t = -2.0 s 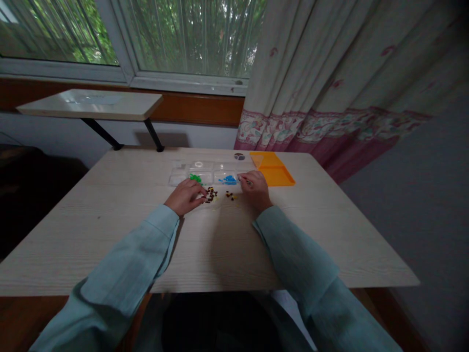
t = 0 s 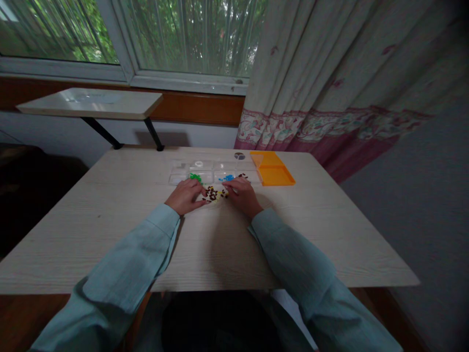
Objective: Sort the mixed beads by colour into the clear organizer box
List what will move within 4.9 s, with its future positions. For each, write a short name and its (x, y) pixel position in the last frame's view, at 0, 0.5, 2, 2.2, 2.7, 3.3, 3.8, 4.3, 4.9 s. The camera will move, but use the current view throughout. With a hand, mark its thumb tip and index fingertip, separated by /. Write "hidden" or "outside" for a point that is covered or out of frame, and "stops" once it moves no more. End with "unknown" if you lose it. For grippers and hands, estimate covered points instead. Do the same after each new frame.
dark brown bead: hidden hidden (213, 191) (213, 191) (249, 173) hidden hidden hidden hidden
left hand: (208, 203)/(204, 196) (209, 197)/(206, 197) (212, 190)/(214, 182) (211, 189)/(214, 183) (208, 187)/(212, 182) (204, 190)/(208, 187) (198, 193)/(206, 190) (204, 196)/(207, 192) (207, 194)/(204, 195)
right hand: (227, 186)/(222, 186) (226, 187)/(221, 187) (212, 196)/(212, 198) (212, 194)/(213, 198) (250, 173)/(250, 174) (249, 175)/(247, 175) (245, 176)/(243, 175) stops

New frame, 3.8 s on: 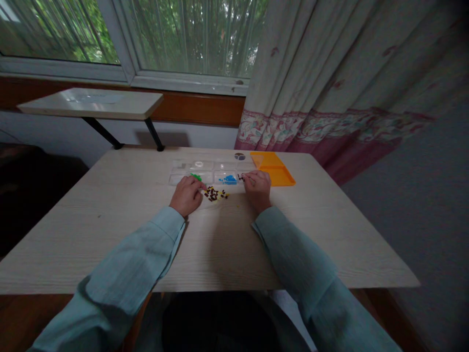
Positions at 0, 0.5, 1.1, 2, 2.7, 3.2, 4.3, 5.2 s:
dark brown bead: hidden hidden hidden (212, 189) (238, 175) hidden hidden hidden
left hand: (198, 193)/(206, 190) (204, 197)/(207, 192) (207, 194)/(205, 196) (210, 189)/(210, 193) (207, 187)/(205, 192) (209, 190)/(209, 193) (211, 203)/(208, 196) (210, 193)/(208, 195)
right hand: (245, 176)/(243, 176) (245, 176)/(243, 176) (244, 176)/(243, 176) (215, 195)/(212, 190) (239, 177)/(239, 176) (250, 174)/(251, 178) (243, 175)/(241, 182) (238, 178)/(238, 184)

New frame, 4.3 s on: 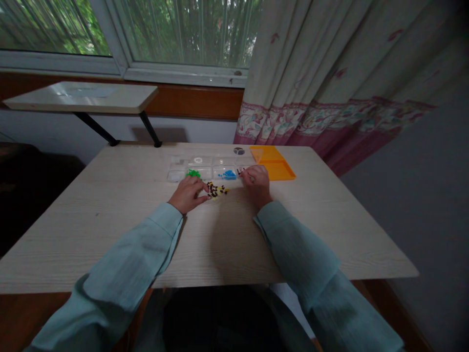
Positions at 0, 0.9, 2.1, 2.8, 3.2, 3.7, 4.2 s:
left hand: (211, 198)/(208, 192) (209, 189)/(207, 191) (209, 186)/(209, 190) (210, 187)/(210, 189) (211, 194)/(214, 190) stops
right hand: (242, 170)/(240, 177) (237, 173)/(238, 179) (220, 187)/(218, 187) (250, 169)/(249, 170) (248, 170)/(246, 171) (246, 170)/(244, 171) (242, 171)/(240, 173)

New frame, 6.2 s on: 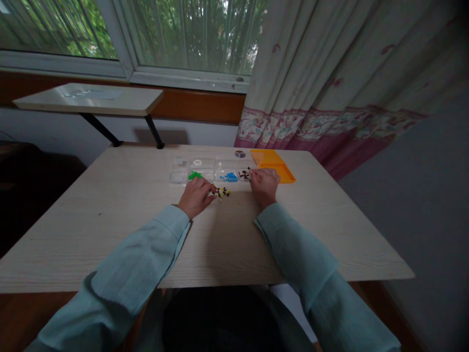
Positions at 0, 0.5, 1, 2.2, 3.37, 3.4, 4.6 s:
dark brown bead: hidden hidden hidden (213, 183) (222, 181) (227, 179) hidden
left hand: (214, 196)/(214, 193) (208, 190)/(211, 188) (212, 194)/(212, 191) (211, 182)/(211, 188) (212, 185)/(215, 188) (212, 184)/(215, 188) (213, 194)/(214, 191)
right hand: (252, 172)/(251, 172) (250, 173)/(249, 173) (243, 174)/(241, 176) (217, 189)/(213, 183) (226, 182)/(225, 182) (229, 180)/(228, 180) (247, 173)/(246, 174)

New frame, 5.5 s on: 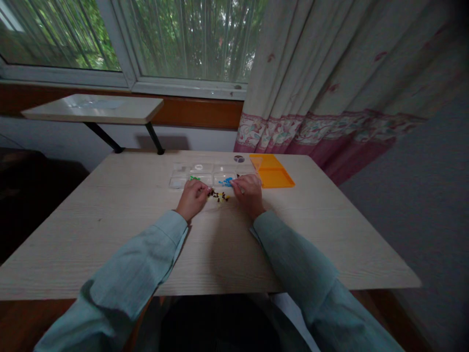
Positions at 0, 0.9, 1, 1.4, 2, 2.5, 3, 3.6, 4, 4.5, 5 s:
left hand: (210, 189)/(208, 193) (211, 188)/(211, 196) (210, 187)/(212, 195) (206, 185)/(209, 191) (207, 187)/(209, 191) (218, 202)/(218, 196) (218, 202)/(219, 198) (213, 189)/(213, 191) (213, 188)/(214, 193) (214, 189)/(216, 193) (209, 188)/(214, 186)
right hand: (232, 183)/(231, 184) (216, 196)/(213, 194) (219, 194)/(215, 192) (247, 177)/(245, 177) (248, 177)/(246, 177) (245, 178)/(243, 178) (243, 179)/(241, 179) (220, 192)/(215, 185) (218, 193)/(214, 188) (218, 193)/(215, 190) (233, 182)/(231, 182)

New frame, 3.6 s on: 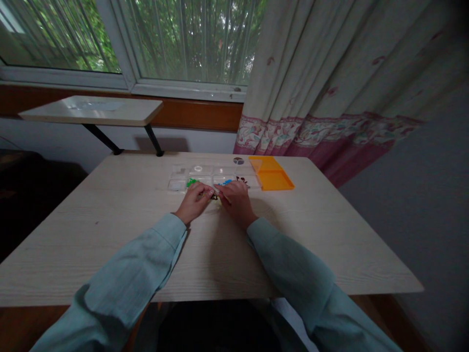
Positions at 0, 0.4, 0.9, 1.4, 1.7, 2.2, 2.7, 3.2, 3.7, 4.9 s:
left hand: (212, 191)/(213, 193) (212, 190)/(213, 195) (213, 191)/(215, 196) (208, 190)/(213, 188) (205, 194)/(208, 192) (203, 196)/(209, 193) (207, 198)/(208, 196) (211, 191)/(210, 194) (213, 192)/(214, 198) (206, 195)/(208, 191)
right hand: (219, 194)/(214, 187) (217, 195)/(213, 190) (217, 195)/(214, 192) (232, 184)/(231, 184) (251, 178)/(249, 179) (246, 181)/(244, 180) (237, 183)/(235, 183) (218, 195)/(215, 189) (216, 196)/(214, 195) (240, 181)/(237, 182)

